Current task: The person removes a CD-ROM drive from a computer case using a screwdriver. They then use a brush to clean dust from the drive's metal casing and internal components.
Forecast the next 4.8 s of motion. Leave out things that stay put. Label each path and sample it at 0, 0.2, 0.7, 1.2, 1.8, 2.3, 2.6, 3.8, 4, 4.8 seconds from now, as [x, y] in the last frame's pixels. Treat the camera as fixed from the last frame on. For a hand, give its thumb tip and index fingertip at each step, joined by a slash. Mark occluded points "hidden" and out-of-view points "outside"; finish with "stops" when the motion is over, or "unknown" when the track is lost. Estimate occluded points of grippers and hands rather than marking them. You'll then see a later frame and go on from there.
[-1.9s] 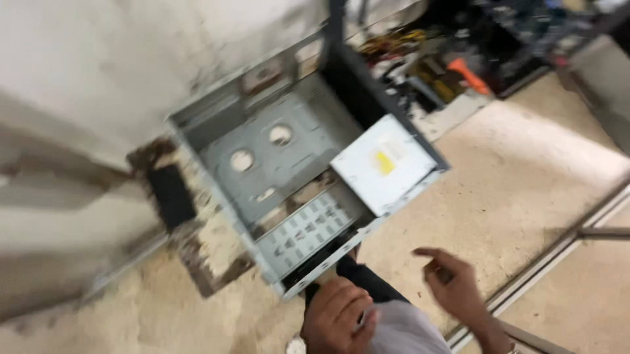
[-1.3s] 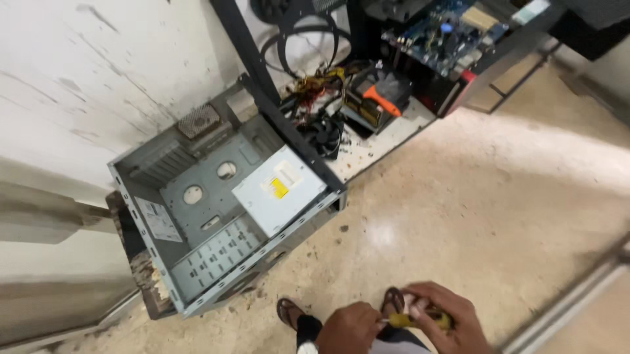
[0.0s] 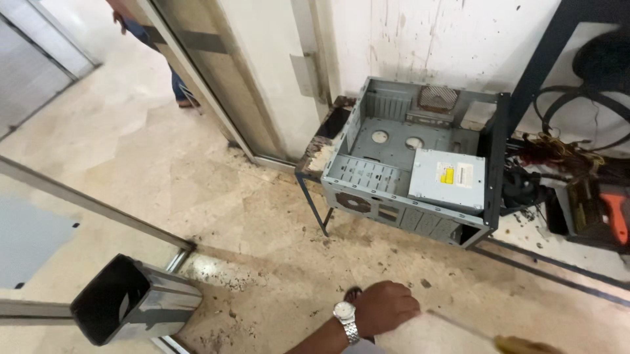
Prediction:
yellow-handled screwdriver: [507, 344] [589, 330] [565, 227] [516, 193] [515, 190] [511, 173] [515, 171] [536, 205] [539, 209] [561, 199]
left hand: [422, 315]/[415, 315] [412, 291]/[408, 290] [453, 223]/[466, 167] [452, 220]/[471, 170] [452, 222]/[471, 170] [483, 218]/[484, 221] [484, 212]/[478, 211] [494, 227]/[496, 224] [493, 223]/[501, 228] [463, 221]/[469, 219]
right hand: [518, 329]/[511, 318] [608, 338]/outside [569, 232]/[628, 219] [512, 200]/[556, 182] [509, 198]/[554, 178] [502, 183]/[535, 163] [501, 176]/[534, 150] unknown

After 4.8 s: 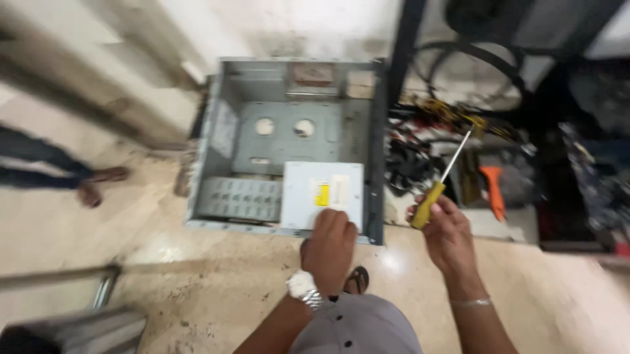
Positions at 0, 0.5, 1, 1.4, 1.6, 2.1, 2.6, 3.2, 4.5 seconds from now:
yellow-handled screwdriver: [436, 191] [298, 191] [167, 250] [180, 242] [252, 223] [516, 213] [455, 251] [437, 182] [432, 185]
black-handled screwdriver: outside outside outside [40, 233] [85, 225] [176, 210] [411, 259] [387, 241] [233, 140]
left hand: [347, 234]/[351, 234] [277, 234]/[274, 228] outside/[26, 236] [53, 244]/[55, 217] unknown
right hand: [433, 207]/[428, 197] [282, 200]/[293, 212] [150, 259]/[160, 265] [161, 251]/[170, 252] [247, 227]/[244, 221] [486, 221]/[510, 192] [447, 257]/[436, 241] [429, 199]/[437, 179] [386, 267]/[404, 246]

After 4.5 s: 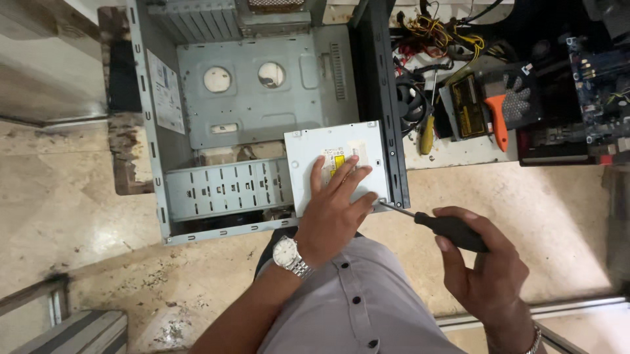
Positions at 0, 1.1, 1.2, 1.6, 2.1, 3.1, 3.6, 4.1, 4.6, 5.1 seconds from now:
black-handled screwdriver: [433, 223] [431, 222] [433, 220] [420, 210] [426, 204] [412, 154] [363, 130] [367, 142] [299, 118] [282, 114]
left hand: [369, 200]/[370, 201] [370, 201]/[368, 199] [370, 200]/[368, 199] [373, 205]/[384, 197] [415, 216]/[405, 205] [393, 185]/[398, 182] [348, 159]/[352, 156] [349, 168]/[352, 168] [290, 152]/[295, 150] [271, 147]/[275, 142]
right hand: [444, 238]/[467, 214] [439, 239]/[474, 218] [439, 234]/[478, 217] [437, 225]/[445, 193] [420, 217]/[444, 185] [437, 206]/[449, 172] [379, 208]/[381, 200] [381, 206]/[383, 202] [384, 202]/[385, 202] [384, 202]/[385, 197]

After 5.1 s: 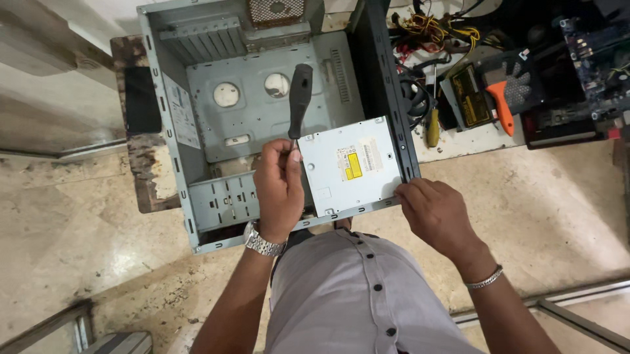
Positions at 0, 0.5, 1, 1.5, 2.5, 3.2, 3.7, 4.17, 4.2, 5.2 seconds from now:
black-handled screwdriver: [296, 120] [325, 136] [355, 121] [337, 121] [309, 122] [319, 105] [318, 108] [314, 107] [315, 107] [317, 114]
left hand: [289, 152]/[292, 147] [305, 160]/[308, 156] [322, 155]/[307, 123] [325, 153]/[316, 127] [326, 150]/[317, 124] [321, 155]/[313, 108] [316, 125]/[318, 108] [321, 109]/[320, 117] [319, 112]/[317, 120] [304, 123]/[306, 123]
right hand: [400, 196]/[400, 190] [388, 194]/[399, 167] [347, 126]/[386, 81] [330, 124]/[358, 84] [309, 118]/[297, 91] [313, 106]/[296, 86] [321, 121]/[311, 90] [327, 114]/[301, 81] [327, 119]/[302, 84] [325, 115]/[302, 88]

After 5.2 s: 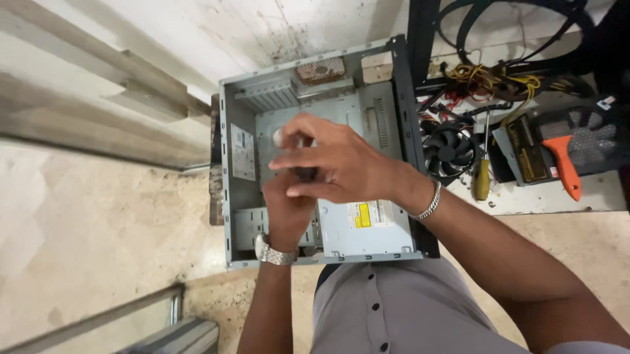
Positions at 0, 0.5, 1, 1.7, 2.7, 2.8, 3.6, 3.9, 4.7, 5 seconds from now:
black-handled screwdriver: [305, 173] [292, 172] [298, 165] [296, 169] [264, 180] [260, 182] [316, 184] [358, 176] [411, 157] [405, 167]
left hand: [310, 175]/[312, 175] [303, 171]/[316, 176] [308, 176]/[315, 174] [317, 178]/[321, 172] [289, 182]/[280, 175] [283, 185]/[277, 178] [332, 191]/[337, 175] [366, 189]/[373, 175] [394, 191]/[396, 169] [392, 190]/[396, 172]
right hand: [289, 181]/[267, 162] [279, 185]/[263, 151] [284, 177]/[267, 149] [287, 183]/[263, 149] [325, 183]/[329, 188] [323, 180]/[329, 186] [478, 193]/[479, 184] [458, 184]/[483, 149] [396, 165]/[407, 129] [389, 172]/[399, 144]

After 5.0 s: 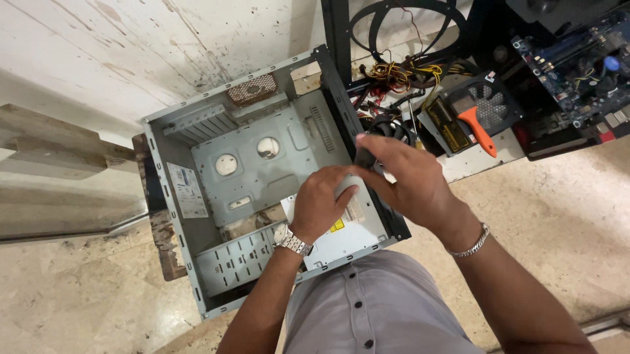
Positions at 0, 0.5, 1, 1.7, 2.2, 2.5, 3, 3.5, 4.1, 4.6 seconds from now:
black-handled screwdriver: [363, 159] [362, 150] [365, 148] [355, 149] [345, 156] [345, 152] [337, 166] [344, 161] [346, 165] [351, 153]
left hand: [354, 185]/[353, 168] [351, 182]/[354, 165] [361, 197]/[352, 162] [356, 179]/[359, 165] [349, 171]/[342, 179] [347, 167]/[347, 171] [345, 178]/[340, 179] [344, 177]/[339, 182] [342, 175]/[342, 180] [350, 171]/[349, 181]
right hand: [354, 167]/[358, 138] [344, 152]/[365, 131] [356, 155]/[366, 123] [350, 159]/[335, 136] [343, 170]/[331, 140] [347, 169]/[338, 142] [351, 176]/[341, 151] [349, 172]/[338, 152] [350, 177]/[339, 151] [354, 162]/[335, 136]

